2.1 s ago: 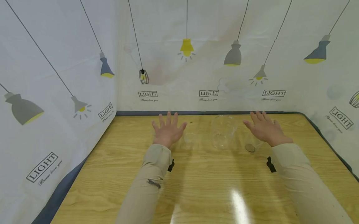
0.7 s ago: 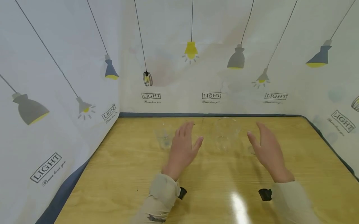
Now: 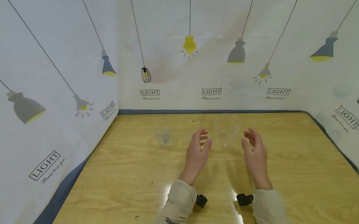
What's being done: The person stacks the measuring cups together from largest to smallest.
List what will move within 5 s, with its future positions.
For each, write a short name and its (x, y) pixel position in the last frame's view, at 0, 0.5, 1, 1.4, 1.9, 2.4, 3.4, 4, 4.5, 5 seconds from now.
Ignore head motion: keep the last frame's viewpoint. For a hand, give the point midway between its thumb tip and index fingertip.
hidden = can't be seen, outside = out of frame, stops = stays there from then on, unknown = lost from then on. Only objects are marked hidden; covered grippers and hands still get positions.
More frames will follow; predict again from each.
left hand: (207, 132) (212, 135) (212, 136) (212, 136) (215, 136) stops
right hand: (242, 132) (238, 134) (238, 135) (238, 137) (235, 135) (234, 135) (231, 138) (231, 138) stops

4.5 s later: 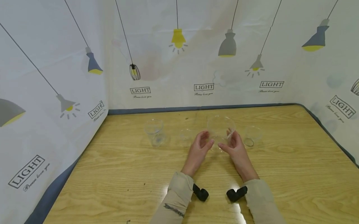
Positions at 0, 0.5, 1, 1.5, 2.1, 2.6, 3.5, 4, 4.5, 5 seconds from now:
left hand: (209, 134) (209, 134) (209, 134) (209, 135) (206, 139) (203, 143) (185, 145) (177, 144) (172, 140) (167, 138)

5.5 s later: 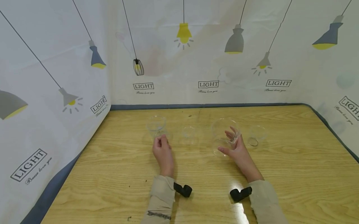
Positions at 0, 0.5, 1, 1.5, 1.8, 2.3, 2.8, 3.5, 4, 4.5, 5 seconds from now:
left hand: (167, 137) (164, 136) (162, 135) (160, 134) (159, 134) (156, 133) (156, 130) (158, 127) stops

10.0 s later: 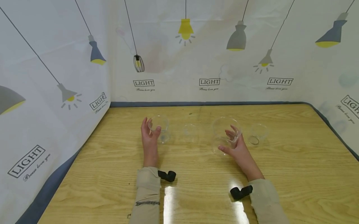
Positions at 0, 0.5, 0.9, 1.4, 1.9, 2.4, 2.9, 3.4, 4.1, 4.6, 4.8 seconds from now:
left hand: (154, 122) (157, 122) (158, 122) (157, 121) (158, 122) (159, 122) (161, 123) (161, 122) (162, 123) (164, 123) (165, 123)

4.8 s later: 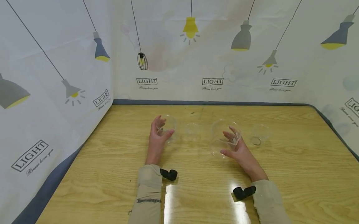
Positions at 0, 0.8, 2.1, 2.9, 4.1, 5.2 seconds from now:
medium clear measuring cup: (168, 128) (167, 127) (169, 122) (172, 121) (185, 120) (205, 114)
left hand: (168, 122) (167, 119) (169, 114) (171, 112) (184, 111) (205, 104)

